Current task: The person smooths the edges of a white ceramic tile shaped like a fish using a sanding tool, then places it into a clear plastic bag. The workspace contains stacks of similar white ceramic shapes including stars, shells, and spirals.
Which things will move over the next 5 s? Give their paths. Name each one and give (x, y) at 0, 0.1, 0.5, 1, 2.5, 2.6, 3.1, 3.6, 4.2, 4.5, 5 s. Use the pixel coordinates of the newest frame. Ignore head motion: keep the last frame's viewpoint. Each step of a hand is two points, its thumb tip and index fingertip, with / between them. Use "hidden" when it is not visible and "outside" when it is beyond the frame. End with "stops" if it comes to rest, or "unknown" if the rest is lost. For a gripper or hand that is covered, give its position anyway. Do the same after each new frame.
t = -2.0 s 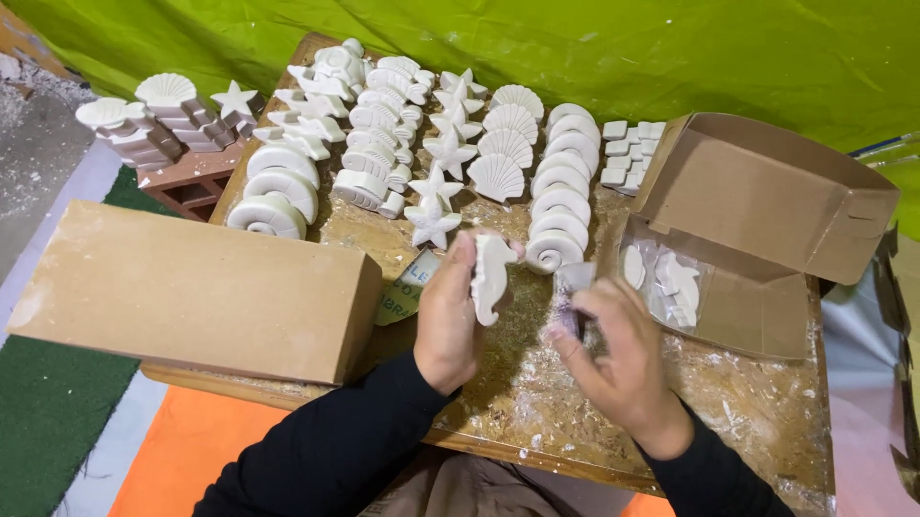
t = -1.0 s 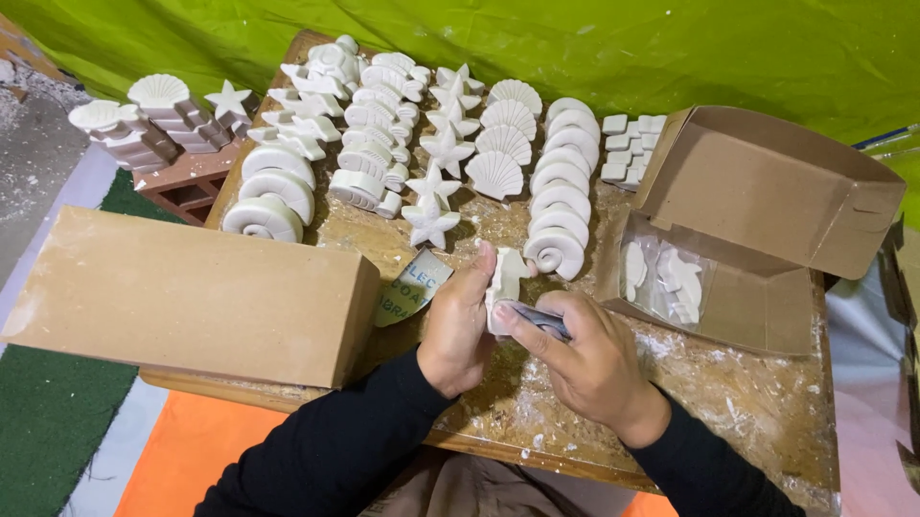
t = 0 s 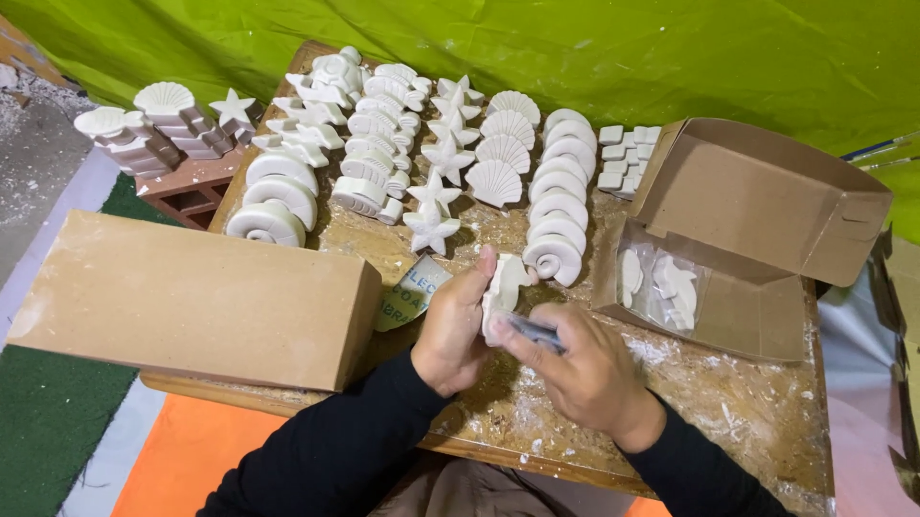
white ceramic seahorse tile: (503, 293) (499, 291) (504, 294) (506, 288) (514, 291) (523, 281) (499, 287) (519, 297) (561, 315) (577, 320) (591, 300)
small grey sandpaper piece: (530, 332) (522, 343) (531, 335) (528, 325) (567, 353) stops
left hand: (485, 245)/(528, 284) (480, 242)/(508, 286) (486, 243)/(535, 279) (489, 246)/(516, 284) (503, 258)/(530, 270) (499, 257)/(537, 268) (479, 238)/(525, 261) (504, 263)/(529, 256) (561, 308)/(557, 274) (567, 311)/(580, 274) (529, 286)/(542, 273)
right hand: (527, 345)/(505, 330) (523, 358)/(495, 343) (532, 355)/(518, 342) (531, 348)/(504, 329) (528, 390)/(557, 276) (484, 424)/(509, 316) (522, 471)/(490, 397) (527, 364)/(551, 284) (563, 331)/(568, 287) (587, 315)/(567, 264) (606, 288)/(575, 257)

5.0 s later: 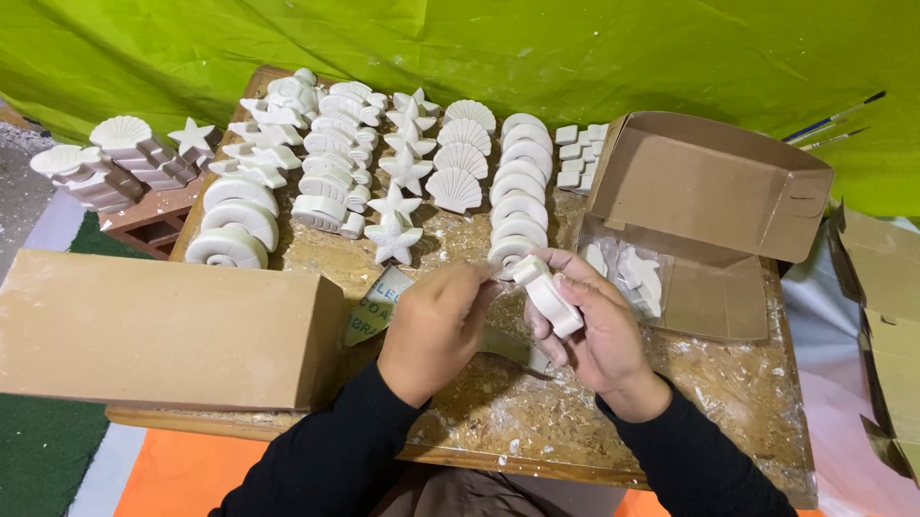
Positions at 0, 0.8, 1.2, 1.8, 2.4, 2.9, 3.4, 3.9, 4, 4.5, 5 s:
white ceramic seahorse tile: (548, 296) (542, 319) (518, 277) (532, 292) (541, 310) (543, 298) (508, 303) (514, 335) (504, 314) (528, 321) (547, 311)
left hand: (486, 287)/(496, 274) (502, 293)/(531, 281) (503, 293)/(498, 263) (516, 304)/(511, 280) (532, 323)/(541, 316) (532, 320)/(541, 308) (510, 312)/(515, 285) (514, 306)/(528, 286) (507, 303)/(509, 273) (526, 330)/(537, 308) (537, 334)/(540, 316)
right hand: (560, 283)/(530, 255) (549, 283)/(547, 347) (601, 279)/(552, 256) (602, 272)/(567, 261) (555, 292)/(550, 286) (559, 292)/(548, 273) (550, 330)/(545, 314) (530, 383)/(539, 360) (530, 346)/(536, 307) (548, 311)/(536, 294) (556, 317)/(540, 281)

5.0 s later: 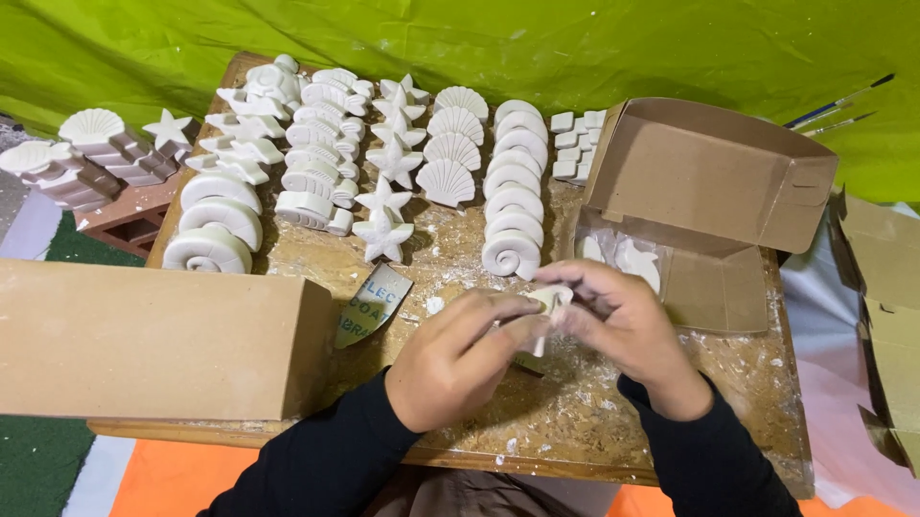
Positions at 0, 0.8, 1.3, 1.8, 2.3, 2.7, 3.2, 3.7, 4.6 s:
white ceramic seahorse tile: (545, 312) (515, 316) (537, 324) (514, 309) (524, 294) (515, 306) (528, 331) (520, 326) (518, 334)
left hand: (535, 336)/(538, 318) (519, 338)/(512, 286) (531, 342)/(534, 263) (519, 316)/(508, 287) (537, 324)/(512, 252) (524, 324)/(512, 274) (536, 359)/(525, 312) (536, 348)/(520, 314) (522, 309)/(524, 279)
right hand: (554, 317)/(537, 279) (533, 344)/(522, 307) (559, 319)/(517, 315) (513, 346)/(535, 306) (555, 300)/(558, 278) (545, 320)/(527, 296) (545, 353)/(524, 327) (575, 296)/(527, 303) (539, 353)/(546, 334)

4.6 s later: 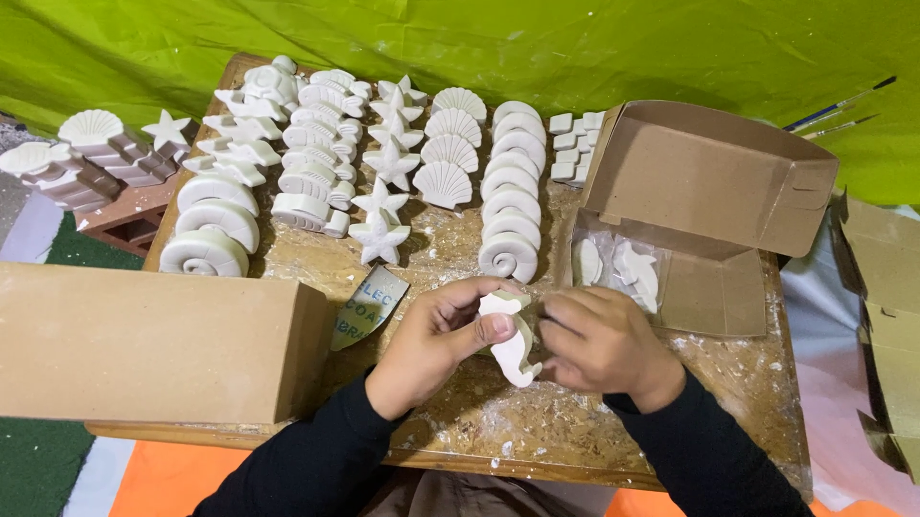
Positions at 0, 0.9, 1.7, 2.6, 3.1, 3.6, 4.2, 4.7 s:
white ceramic seahorse tile: (512, 339) (519, 343) (540, 328) (526, 331) (504, 310) (521, 302) (508, 320) (504, 311)
left hand: (514, 314)/(518, 284) (506, 347)/(519, 328) (546, 390)/(541, 389) (499, 334)/(518, 335) (499, 332)/(487, 288) (486, 306)/(499, 270) (523, 346)/(513, 309) (507, 317)/(493, 298)
right hand: (532, 358)/(541, 338) (521, 343)/(545, 302) (579, 324)/(573, 283) (568, 399)/(547, 308) (558, 340)/(563, 293) (548, 317)/(522, 297) (531, 358)/(530, 325) (525, 330)/(516, 315)

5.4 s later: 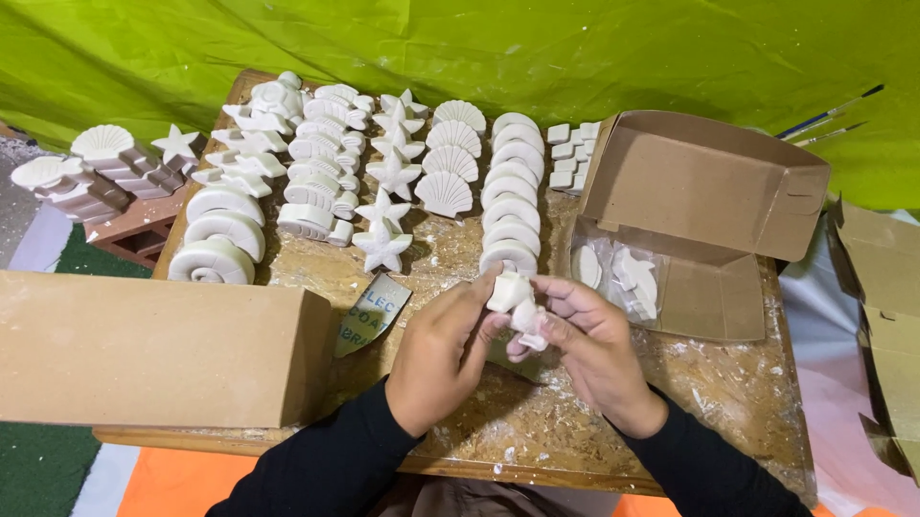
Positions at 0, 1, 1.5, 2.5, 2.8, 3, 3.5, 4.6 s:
white ceramic seahorse tile: (519, 309) (509, 325) (512, 319) (526, 331) (526, 330) (525, 330) (510, 315) (512, 313)
left hand: (495, 321)/(498, 264) (474, 309)/(502, 281) (501, 316)/(504, 281) (527, 346)/(539, 306) (525, 344)/(542, 311) (525, 343)/(538, 309) (501, 313)/(509, 277) (511, 329)/(509, 288)
right hand: (537, 325)/(526, 280) (526, 352)/(521, 299) (554, 308)/(536, 305) (558, 297)/(540, 306) (540, 332)/(540, 321) (558, 310)/(540, 301) (588, 348)/(594, 367) (524, 343)/(532, 291)

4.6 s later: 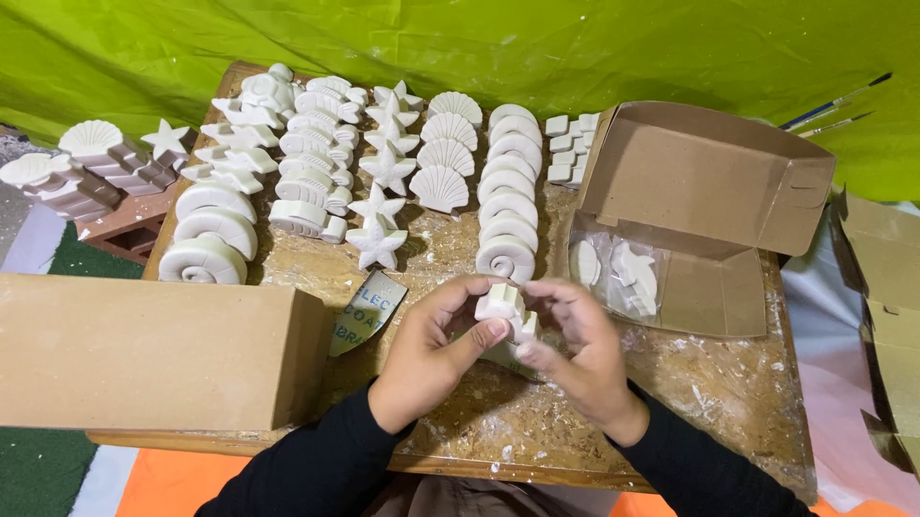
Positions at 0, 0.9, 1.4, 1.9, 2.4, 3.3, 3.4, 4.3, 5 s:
white ceramic seahorse tile: (507, 312) (525, 330) (509, 313) (510, 308) (513, 310) (523, 322) (524, 321) (518, 319) (513, 324)
left hand: (506, 328)/(504, 287) (519, 355)/(522, 295) (504, 325)/(504, 290) (497, 308)/(503, 264) (492, 311)/(502, 273) (493, 318)/(498, 279) (492, 312)/(495, 277) (507, 336)/(507, 280) (488, 347)/(522, 307)
right hand: (520, 343)/(528, 289) (530, 340)/(536, 296) (537, 320)/(535, 286) (534, 318)/(536, 292) (565, 302)/(541, 291) (512, 338)/(528, 309) (513, 335)/(526, 307) (539, 327)/(521, 298) (546, 328)/(518, 304)

